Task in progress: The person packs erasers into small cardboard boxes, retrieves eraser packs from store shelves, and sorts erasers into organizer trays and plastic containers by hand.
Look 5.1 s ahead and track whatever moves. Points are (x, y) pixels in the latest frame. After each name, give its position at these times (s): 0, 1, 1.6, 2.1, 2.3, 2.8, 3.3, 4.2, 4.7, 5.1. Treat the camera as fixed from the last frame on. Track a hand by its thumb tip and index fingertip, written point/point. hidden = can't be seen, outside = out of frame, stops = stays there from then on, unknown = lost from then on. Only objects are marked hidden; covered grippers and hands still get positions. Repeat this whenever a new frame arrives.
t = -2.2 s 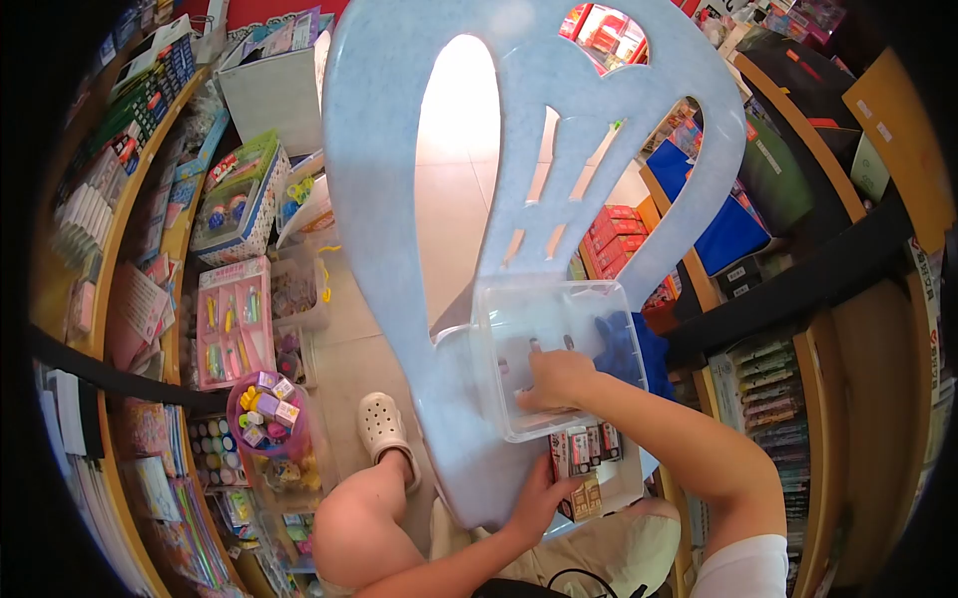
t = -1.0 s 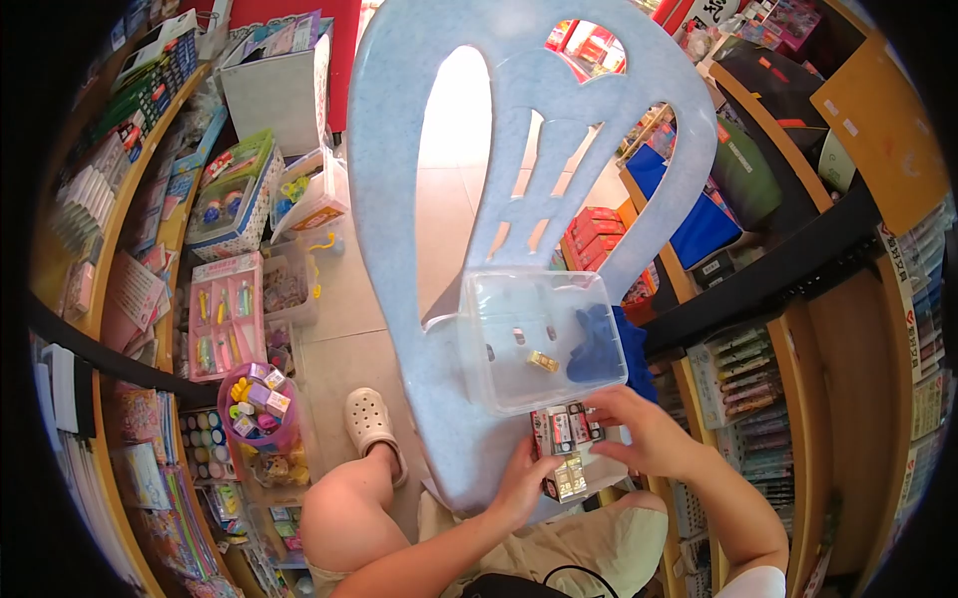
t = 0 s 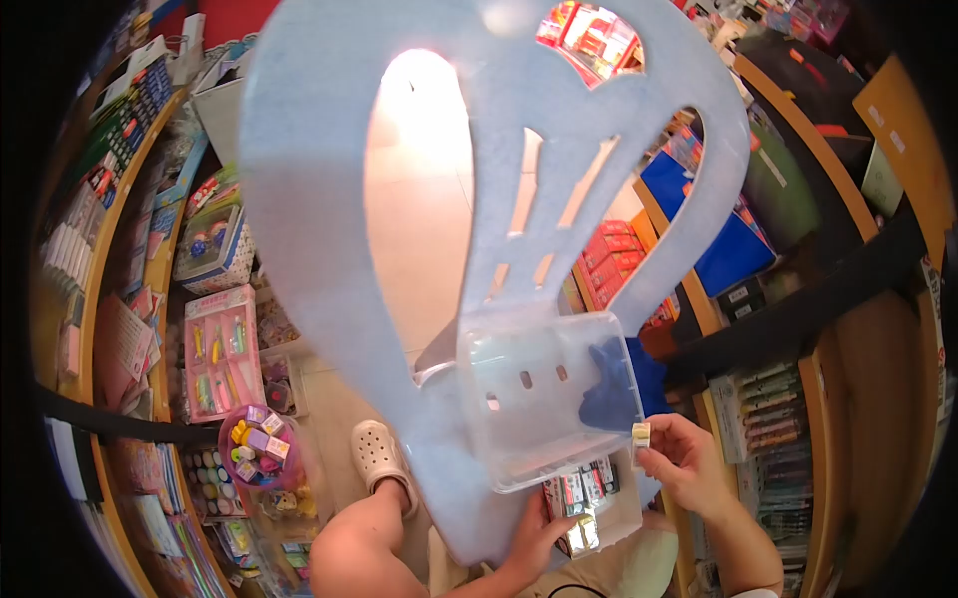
small white cardboard box of erasers: (593, 504) (638, 554) outside outside outside outside outside outside outside outside
left hand: (574, 510)/(563, 477) (572, 529)/(577, 499) (658, 588)/(666, 576) outside outside outside/(647, 590) (580, 581)/(582, 563) outside outside outside
right hand: (637, 453)/(637, 431) (616, 543)/(610, 528) outside/(677, 592) outside outside outside/(661, 587) (652, 587)/(644, 578) outside outside outside

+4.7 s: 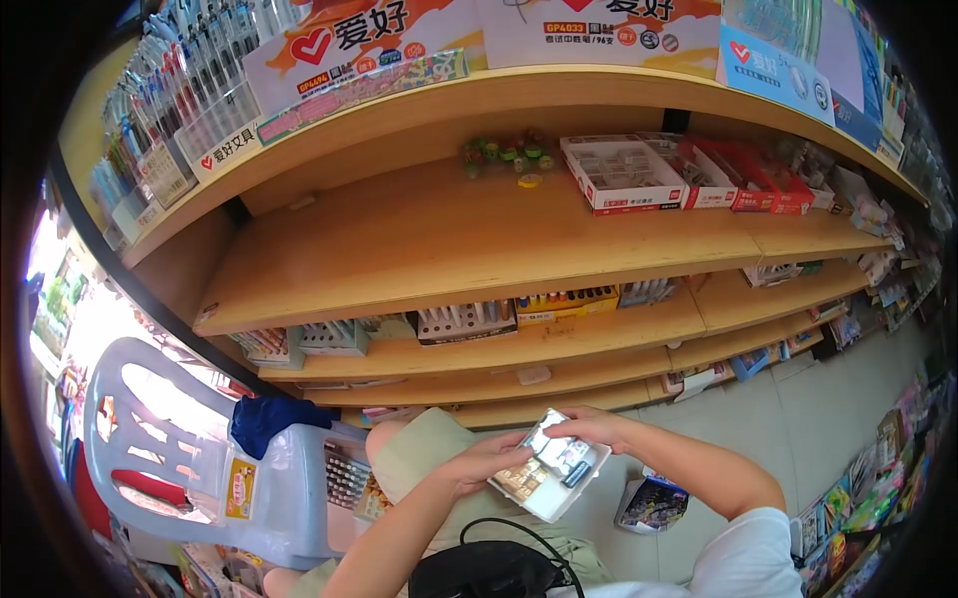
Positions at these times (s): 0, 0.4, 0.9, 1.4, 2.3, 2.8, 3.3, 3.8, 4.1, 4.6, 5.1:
small white cardboard box of erasers: (549, 465) (608, 443) (598, 479) (598, 483) (601, 482) (601, 482) (601, 482) (601, 482) (601, 482) (601, 482) hidden
clear tray of colorful novelty erasers: (506, 154) (506, 154) (506, 154) (506, 154) (506, 154) (506, 154) (506, 154) (488, 158) (474, 166) (365, 285) (303, 390)
left hand: (533, 450)/(547, 438) (484, 434)/(493, 436) (398, 480)/(420, 473) (402, 485)/(418, 476) (353, 523)/(365, 522) (357, 533)/(360, 529) (363, 526)/(368, 519) (370, 526)/(377, 521) (370, 528)/(375, 520) (317, 458)/(336, 446) (259, 432)/(269, 414)
right hand: (544, 430)/(537, 433) (613, 424)/(606, 422) (604, 469)/(603, 466) (603, 474)/(604, 470) (603, 379)/(603, 375) (515, 178)/(519, 172) (521, 126)/(525, 105) (516, 176)/(517, 165) (503, 189)/(506, 177) (401, 303)/(393, 290) (328, 412)/(312, 406)

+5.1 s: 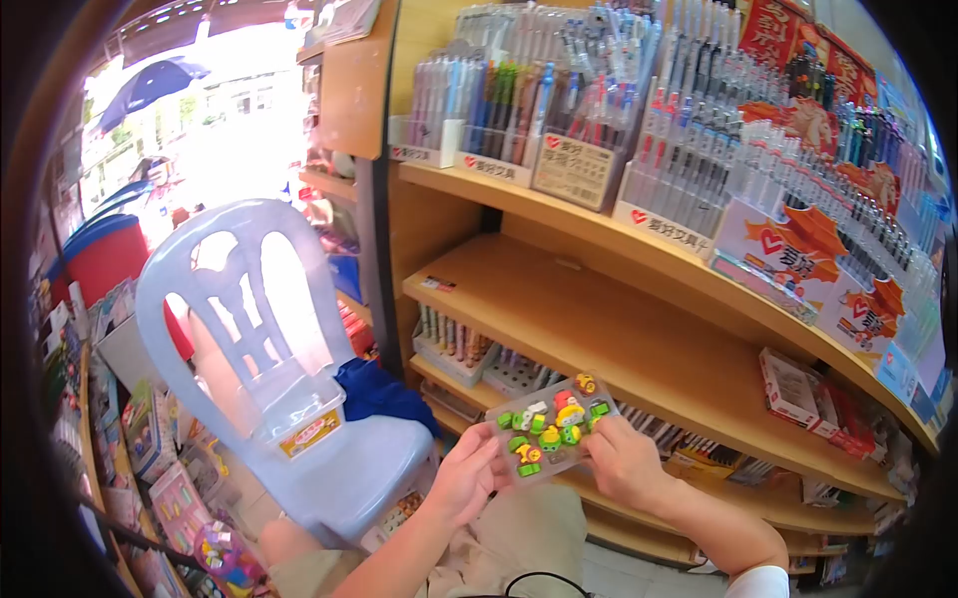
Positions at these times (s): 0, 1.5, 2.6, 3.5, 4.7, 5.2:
clear tray of colorful novelty erasers: (552, 428) (346, 483) (336, 467) (364, 486) (389, 487) (388, 489)
left hand: (492, 439)/(502, 427) (311, 498)/(305, 484) (300, 479)/(306, 478) (320, 484)/(328, 487) (365, 475)/(364, 457) (328, 471)/(326, 459)
right hand: (589, 460)/(590, 451) (396, 468)/(394, 458) (375, 460)/(373, 455) (400, 476)/(398, 475) (412, 480)/(412, 478) (418, 476)/(414, 470)

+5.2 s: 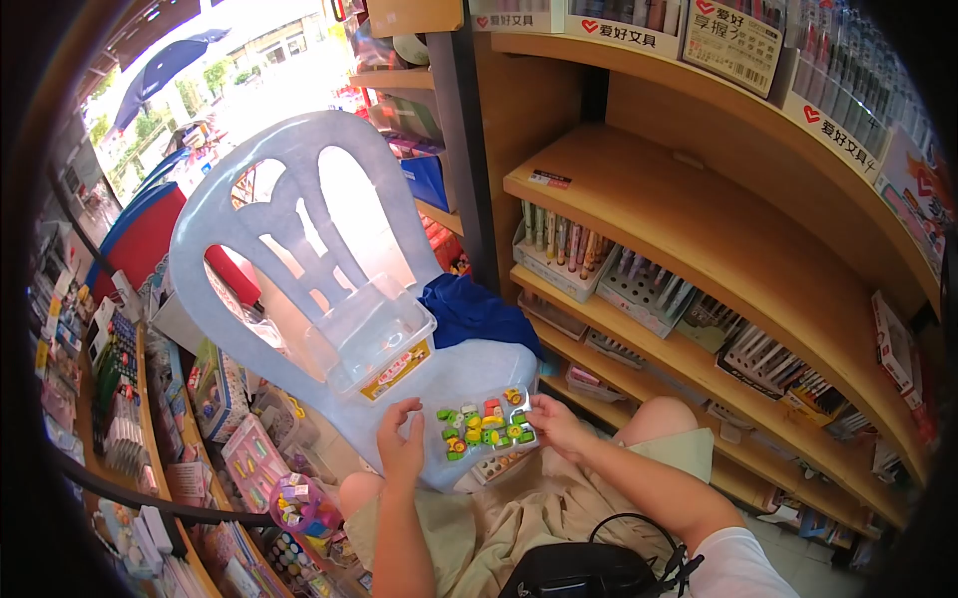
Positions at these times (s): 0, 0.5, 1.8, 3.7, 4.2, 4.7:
clear tray of colorful novelty erasers: (485, 426) (584, 409) (691, 545) (683, 549) stops
pair of white and red eraser display boxes: (898, 347) (898, 347) (898, 347) hidden hidden (621, 399)
left hand: (419, 418)/(416, 404) (434, 416)/(434, 408) (417, 458)/(413, 448) unknown
right hand: (524, 413)/(518, 404) (637, 401)/(627, 392) (696, 563)/(696, 558) unknown

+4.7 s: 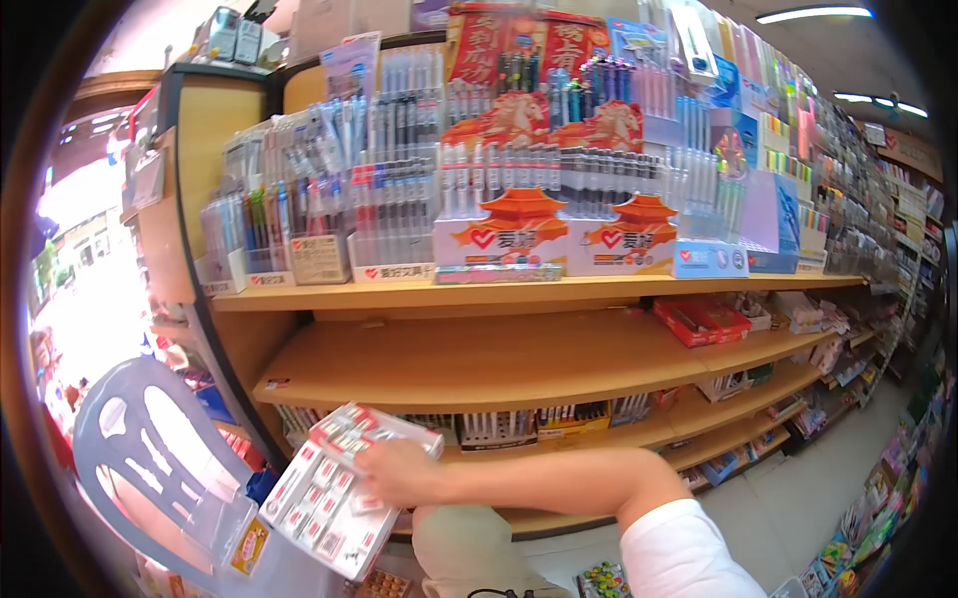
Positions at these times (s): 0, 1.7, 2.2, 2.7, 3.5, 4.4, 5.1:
pair of white and red eraser display boxes: (344, 493) (287, 562) stops
red and white sleeved eraser: hidden hidden hidden hidden (571, 351) (550, 376) (536, 382)
left hand: outside (436, 588)/(433, 584) unknown
right hand: (357, 491)/(365, 487) (508, 377)/(506, 378) unknown

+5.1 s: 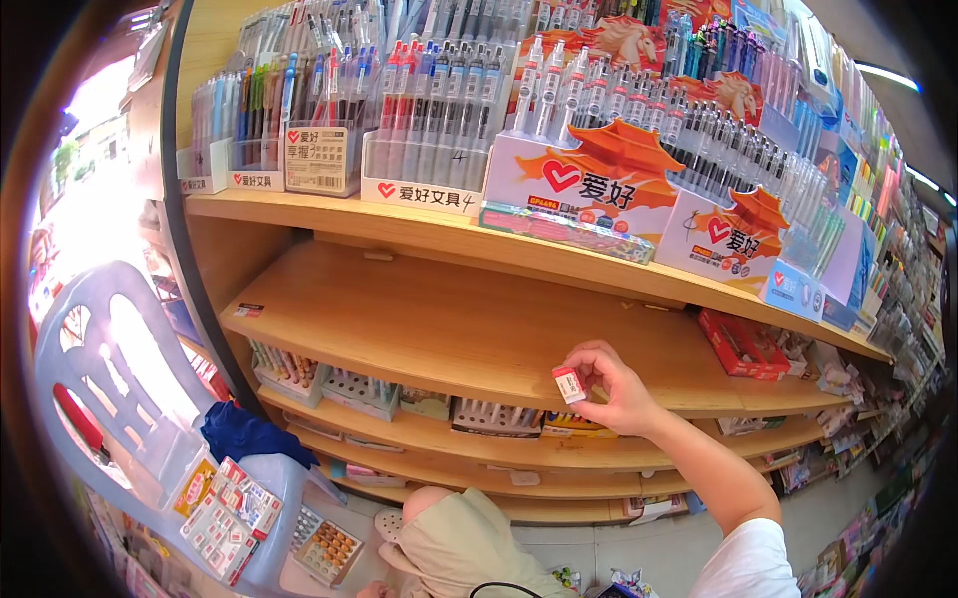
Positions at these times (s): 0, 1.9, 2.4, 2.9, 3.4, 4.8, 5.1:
red and white sleeved eraser: (569, 384) hidden hidden (386, 259) stops
small yellow novelty eraser: hidden hidden hidden (665, 377) (625, 520) hidden hidden

